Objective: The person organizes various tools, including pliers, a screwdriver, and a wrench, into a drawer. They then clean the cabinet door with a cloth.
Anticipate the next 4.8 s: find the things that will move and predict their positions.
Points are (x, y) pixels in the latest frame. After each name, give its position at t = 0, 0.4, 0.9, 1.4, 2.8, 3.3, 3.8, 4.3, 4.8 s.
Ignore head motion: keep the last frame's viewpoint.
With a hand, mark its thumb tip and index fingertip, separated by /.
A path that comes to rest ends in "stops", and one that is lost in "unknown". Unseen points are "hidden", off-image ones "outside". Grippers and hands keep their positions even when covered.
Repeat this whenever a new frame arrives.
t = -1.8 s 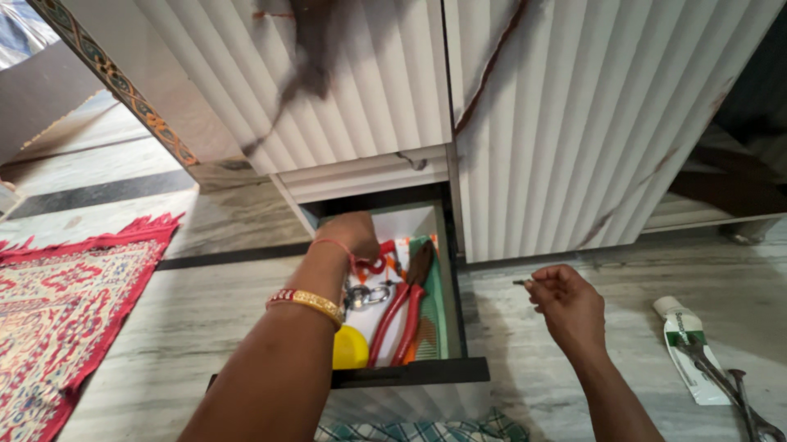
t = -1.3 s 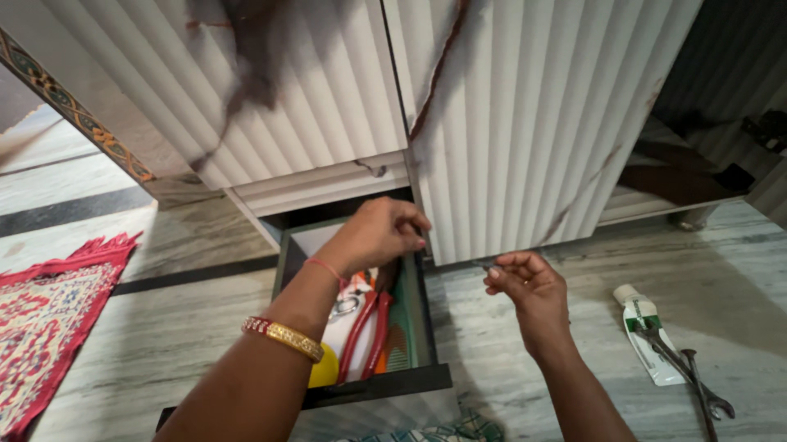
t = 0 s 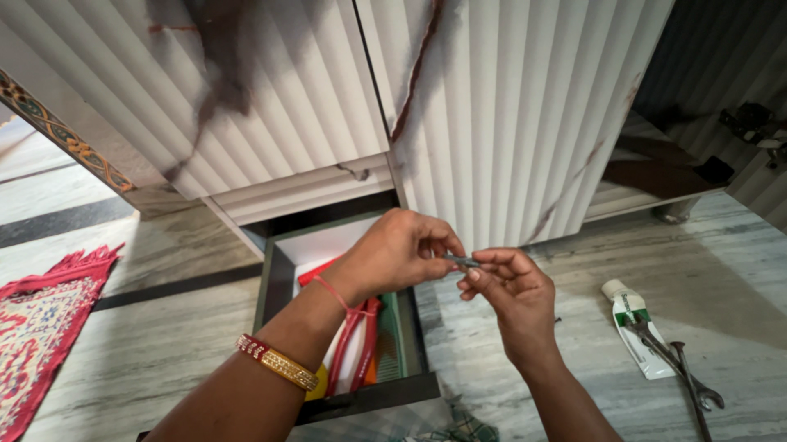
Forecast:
short dark gray bolt: (462, 262) (451, 244) (457, 247) (451, 252) (441, 244) (392, 257) (354, 266) (356, 278) (356, 278)
small thin dark screw: hidden hidden (542, 328) (542, 328) (474, 262) (463, 268) (463, 259) (473, 257) (466, 253)
left hand: (448, 268)/(458, 255) (444, 254)/(443, 259) (445, 259)/(441, 263) (439, 261)/(441, 256) (432, 255)/(428, 245) (374, 250)/(363, 241) (338, 268)/(331, 268) (333, 263)/(325, 254) (436, 249)/(444, 230)
right hand: (473, 270)/(474, 256) (533, 287)/(535, 280) (549, 320)/(559, 318) (534, 326)/(549, 326) (475, 268)/(476, 260) (480, 270)/(475, 269) (484, 256)/(479, 256) (490, 255)/(484, 255) (475, 257)/(466, 254)

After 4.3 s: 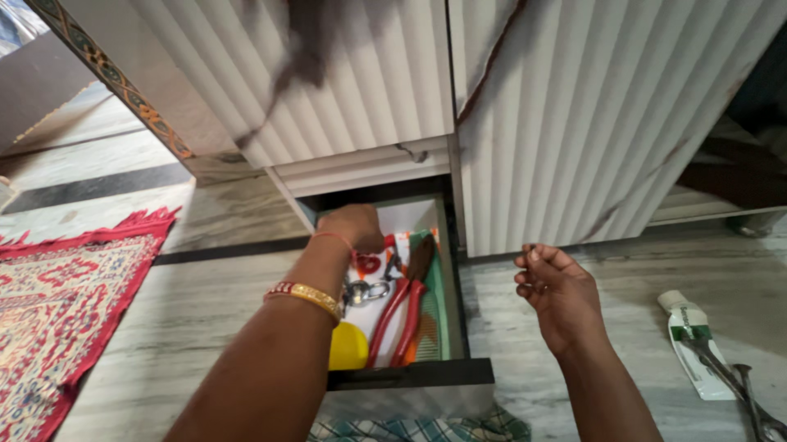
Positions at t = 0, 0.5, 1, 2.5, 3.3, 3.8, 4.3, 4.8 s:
small thin dark screw: (528, 248) (526, 241) (547, 241) hidden hidden hidden hidden hidden
small white plastic piece: hidden hidden hidden hidden hidden (559, 292) (539, 279) (516, 265)
left hand: (373, 244)/(366, 235) (485, 238)/(494, 220) (507, 253)/(525, 237) (419, 242)/(411, 243) (407, 219)/(389, 219) (471, 221)/(450, 220) (488, 231)/(466, 228) (491, 232)/(475, 231)
right hand: (535, 252)/(528, 252) (520, 252)/(510, 248) (525, 252)/(518, 236) (531, 245)/(529, 231) (588, 237)/(570, 239) (559, 300)/(561, 287) (535, 323)/(531, 308) (508, 283)/(509, 279)

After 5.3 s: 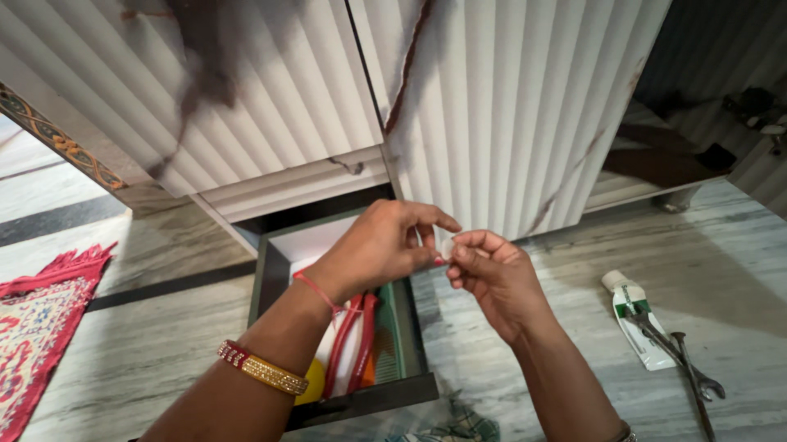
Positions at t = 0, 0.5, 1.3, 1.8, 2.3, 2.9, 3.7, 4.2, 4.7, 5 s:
white and green tube: (639, 322) (639, 322) (639, 322) (639, 322) (639, 322) (637, 317) (487, 259) (482, 290) (444, 274) (366, 262)
left hand: (433, 255)/(454, 227) (429, 227)/(425, 225) (317, 257)/(318, 251) (341, 254)/(318, 243) (406, 238)/(392, 239) (446, 259)/(440, 255) (443, 253)/(446, 208) (454, 262)/(465, 215) (424, 235)/(435, 195) (347, 219)/(356, 191)
right hand: (460, 247)/(457, 241) (470, 241)/(452, 240) (473, 240)/(460, 241) (476, 240)/(464, 243) (549, 259)/(557, 260) (577, 300)/(596, 294) (497, 238)/(496, 225) (476, 243)/(458, 237) (463, 258)/(453, 251) (467, 257)/(459, 251)

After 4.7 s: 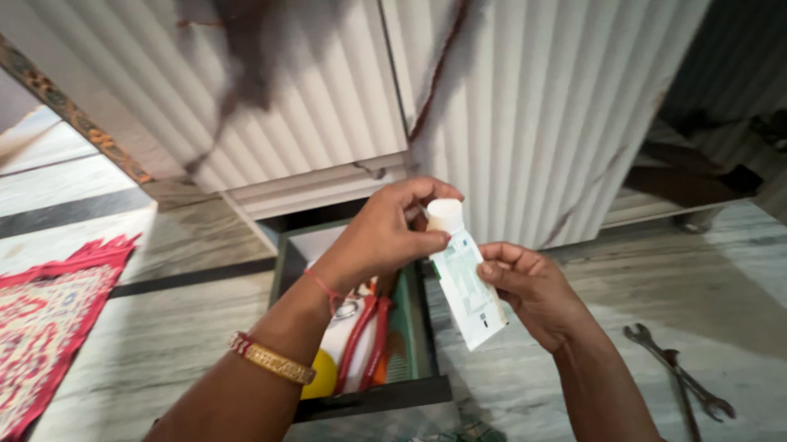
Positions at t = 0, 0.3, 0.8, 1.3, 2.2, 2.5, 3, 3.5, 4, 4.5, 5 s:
white and green tube: (466, 280) (390, 264) (357, 283) (362, 305) (371, 315) stops
long rusty nail: (685, 397) (685, 397) (685, 397) (685, 397) (685, 397) (685, 397) (685, 397) (685, 397) (685, 397) (590, 312) (519, 249)
steel open-ended wrench: (679, 372) (679, 372) (679, 372) (679, 372) (679, 372) (679, 372) (695, 372) (603, 325) (577, 310) (613, 325) (613, 325)
left hand: (447, 241)/(459, 203) (371, 221)/(381, 195) (344, 240)/(354, 223) (339, 267)/(353, 247) (374, 243)/(389, 233) (420, 238)/(422, 238) (445, 255)/(440, 250) (445, 258)/(442, 252) (440, 262)/(441, 251) (441, 263)/(441, 249) (441, 257)/(442, 243)
right hand: (482, 266)/(472, 258) (485, 266)/(477, 259) (498, 249)/(485, 257) (508, 248)/(497, 255) (513, 259)/(504, 260) (530, 273)/(532, 278) (604, 314)/(634, 314) (510, 305)/(533, 304) (556, 316)/(561, 311) (507, 290)/(538, 289) (504, 254)/(508, 236)

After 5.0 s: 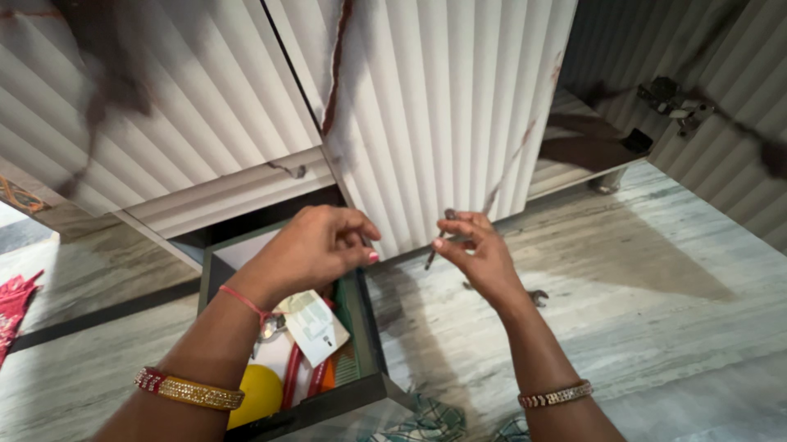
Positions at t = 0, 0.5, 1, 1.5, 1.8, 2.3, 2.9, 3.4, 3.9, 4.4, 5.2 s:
long rusty nail: (439, 239) (405, 213) (394, 235) (371, 236) (385, 240) (306, 238) (300, 248) hidden hidden hidden hidden
steel open-ended wrench: (520, 295) (520, 295) (520, 295) (520, 295) (520, 295) (520, 295) (520, 295) (520, 295) (520, 295) (484, 308) (427, 292)
left hand: (372, 256)/(373, 241) (372, 247)/(383, 232) (361, 248)/(365, 240) (352, 231)/(352, 217) (368, 253)/(361, 243) (312, 273)/(309, 291) (317, 274)/(319, 294) (345, 295)/(342, 322) (346, 238)/(332, 254) (361, 228)/(353, 230) (368, 240)/(361, 238)
right hand: (437, 242)/(440, 225) (462, 226)/(440, 186) (437, 242)/(442, 222) (419, 269)/(415, 245) (435, 237)/(430, 225) (467, 206)/(442, 207) (472, 204)/(451, 215) (475, 206)/(454, 216) (510, 248)/(516, 247) (501, 308)/(509, 302) (450, 291)/(449, 288)

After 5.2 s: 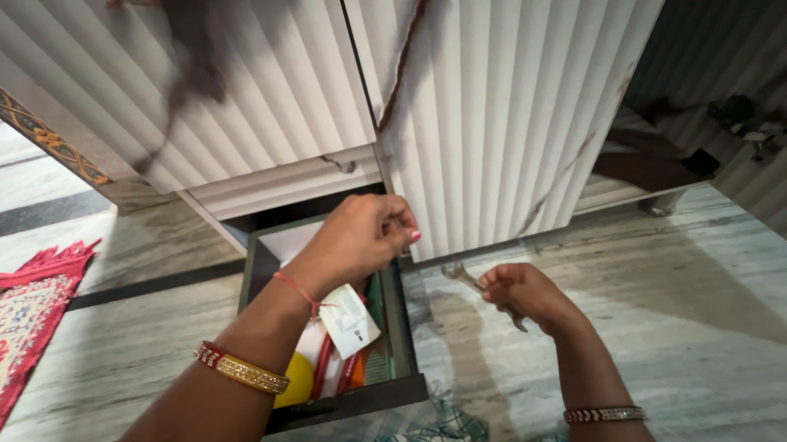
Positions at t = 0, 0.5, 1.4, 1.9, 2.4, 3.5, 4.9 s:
steel open-ended wrench: (486, 293) (445, 264) (437, 227) (445, 232) (437, 243) (356, 269) (364, 293)
left hand: (414, 236)/(407, 233) (430, 252)/(432, 229) (400, 198)/(408, 205) (397, 230)/(405, 205) (409, 246)/(418, 228) (347, 207)/(354, 217) (366, 242)/(347, 251)
right hand: (486, 296)/(484, 293) (448, 268)/(442, 260) (496, 231)/(476, 238) (485, 242)/(489, 213) (458, 247)/(465, 229) (423, 272)/(410, 268) (457, 245)/(440, 255)

